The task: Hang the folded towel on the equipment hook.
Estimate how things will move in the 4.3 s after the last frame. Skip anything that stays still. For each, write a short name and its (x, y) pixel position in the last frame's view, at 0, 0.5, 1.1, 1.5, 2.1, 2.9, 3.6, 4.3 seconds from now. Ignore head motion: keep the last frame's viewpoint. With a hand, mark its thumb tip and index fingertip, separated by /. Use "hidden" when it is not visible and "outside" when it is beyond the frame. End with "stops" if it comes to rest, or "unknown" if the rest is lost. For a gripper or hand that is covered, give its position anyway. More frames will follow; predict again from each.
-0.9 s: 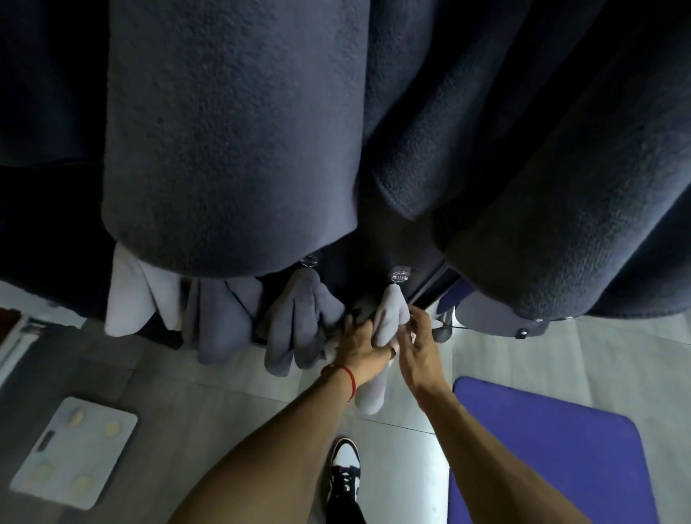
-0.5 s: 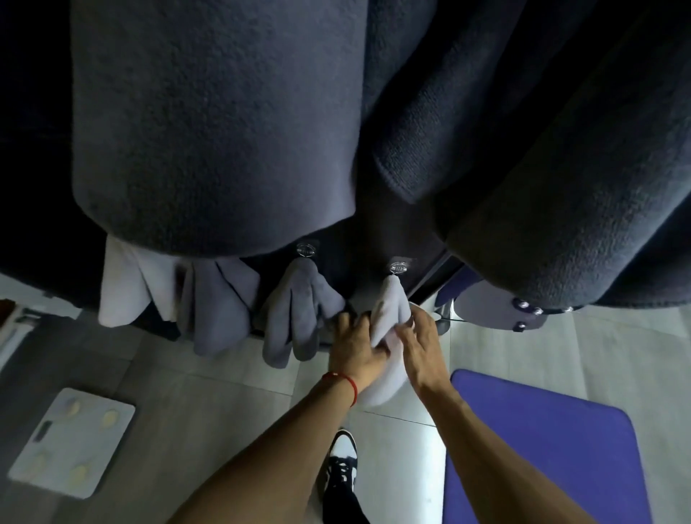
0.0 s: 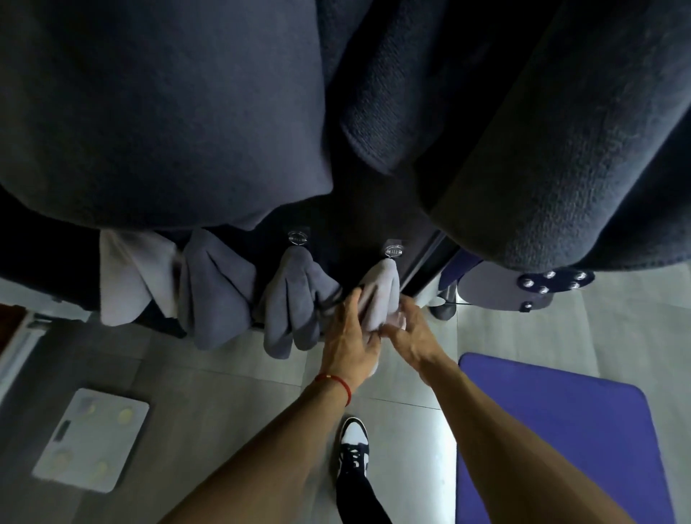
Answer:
small pale lavender towel: hidden hidden outside outside outside (235, 418) (215, 366) (216, 348)
left hand: (382, 329)/(358, 283) (349, 352)/(347, 308) (391, 516)/(402, 475) (415, 515)/(424, 492) (410, 505)/(429, 491) (246, 385)/(247, 371) (203, 323)/(207, 317) (210, 299)/(213, 298)
right hand: (381, 328)/(391, 297) (392, 333)/(408, 312) outside outside outside (247, 380)/(252, 366) (224, 326)/(227, 321) (230, 315)/(229, 302)

